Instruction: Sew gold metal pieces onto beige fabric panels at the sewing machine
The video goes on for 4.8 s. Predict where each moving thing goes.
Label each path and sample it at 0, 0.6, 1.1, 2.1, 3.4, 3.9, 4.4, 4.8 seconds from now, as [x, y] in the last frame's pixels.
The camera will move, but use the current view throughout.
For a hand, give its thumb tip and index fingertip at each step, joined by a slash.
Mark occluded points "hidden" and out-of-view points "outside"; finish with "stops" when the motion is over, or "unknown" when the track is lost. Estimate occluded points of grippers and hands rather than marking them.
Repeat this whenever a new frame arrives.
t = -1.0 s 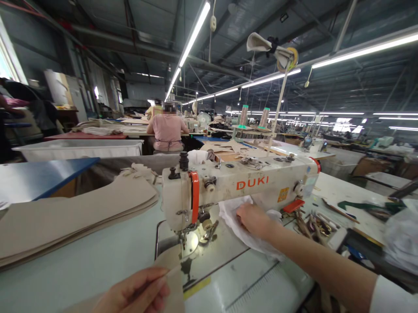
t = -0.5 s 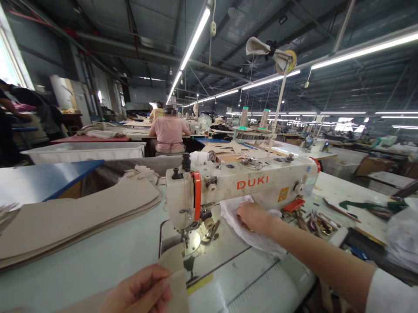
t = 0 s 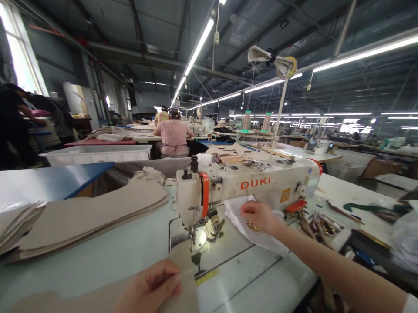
beige fabric panel: [124, 297] [124, 297] [124, 297] [124, 297] [124, 297] [124, 297] [124, 297] outside
small gold metal ring: [241, 211] [187, 268] [184, 267] [182, 268] [183, 269] [181, 271] [183, 271] [188, 266]
short beige fabric strip: hidden [185, 273] [180, 271] [174, 272] [180, 269] [179, 271] [183, 271] [194, 261]
right hand: [237, 216]/[238, 219] [186, 268]/[191, 267] [185, 269]/[186, 270] [179, 272]/[183, 269] [188, 269]/[189, 272] [187, 272]/[185, 268] [192, 273]/[189, 279] [202, 265]/[200, 269]

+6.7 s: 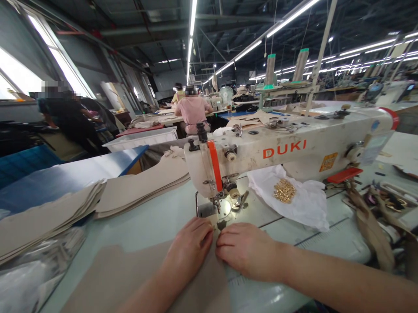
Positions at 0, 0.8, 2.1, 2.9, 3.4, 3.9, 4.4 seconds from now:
beige fabric panel: [149, 283] [150, 282] [159, 266] [163, 253] [159, 261] [160, 255] [159, 256]
short beige fabric strip: [215, 231] [216, 233] [217, 213] stops
left hand: [212, 230]/[215, 237] [215, 229]/[217, 235] [218, 217]/[222, 220] [217, 211]/[221, 212] [216, 218]/[221, 212] stops
right hand: [220, 261]/[222, 261] [221, 261]/[221, 261] [225, 232]/[223, 230] [225, 224]/[220, 223] [224, 235]/[224, 234] stops

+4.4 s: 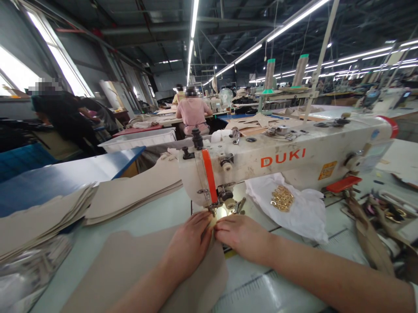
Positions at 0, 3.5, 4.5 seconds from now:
beige fabric panel: [149, 270] outside outside
left hand: [210, 227]/[216, 220] [197, 236]/[203, 238] [193, 234]/[199, 238]

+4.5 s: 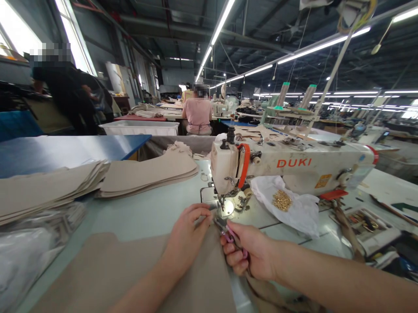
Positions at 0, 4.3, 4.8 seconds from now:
beige fabric panel: [144, 274] [157, 290] [156, 287]
right hand: [226, 224]/[225, 241] [240, 272]/[209, 273] [239, 270]/[208, 269]

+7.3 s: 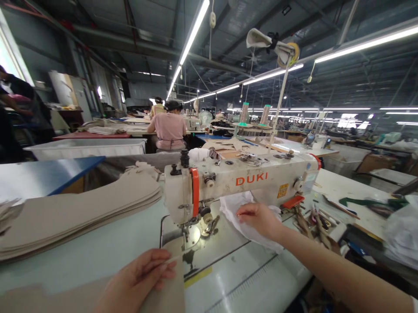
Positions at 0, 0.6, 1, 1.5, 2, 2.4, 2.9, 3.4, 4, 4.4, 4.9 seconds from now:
short beige fabric strip: [171, 260] [172, 270] [169, 267] [174, 265] [172, 265] [168, 271] [163, 276] [165, 279] [166, 284] [162, 281] [166, 274]
small gold metal ring: [238, 217] [181, 264] [173, 263] [176, 260] [175, 260] [174, 266] [170, 273] [171, 275] [168, 281] [168, 276] [169, 271]
left hand: [174, 263]/[170, 261] [169, 277]/[166, 279] [162, 276]/[163, 284] [169, 275]/[172, 283] [168, 271]/[169, 281] [168, 271]/[165, 267] [165, 260]/[166, 267] [174, 277]/[170, 280] [164, 287]/[166, 284] [171, 275]/[167, 276] [167, 274]/[167, 272]
right hand: [240, 217]/[235, 220] [179, 267]/[180, 264] [177, 266]/[173, 264] [181, 263]/[174, 264] [178, 266]/[173, 267] [174, 265]/[176, 264] [167, 272]/[175, 269] [168, 273]/[175, 273] [177, 286]/[175, 284] [172, 277]/[175, 277] [169, 287]/[173, 281]

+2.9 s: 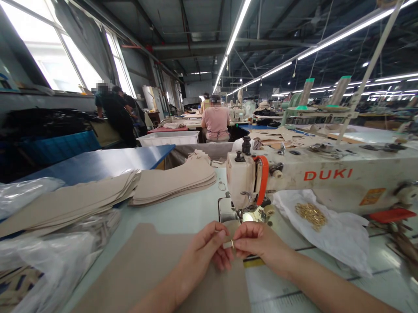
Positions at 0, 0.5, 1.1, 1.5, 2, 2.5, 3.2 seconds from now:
left hand: [229, 233]/[228, 238] [236, 249]/[232, 250] [227, 253]/[229, 252] [234, 247]/[231, 246] [230, 245]/[229, 243] [229, 243]/[226, 242] [228, 245]/[232, 250]
right hand: [231, 243]/[235, 242] [233, 245]/[235, 246] [238, 257]/[237, 255] [234, 249]/[236, 249] [232, 255]/[235, 252] [236, 242]/[239, 244] [239, 245]/[240, 244]

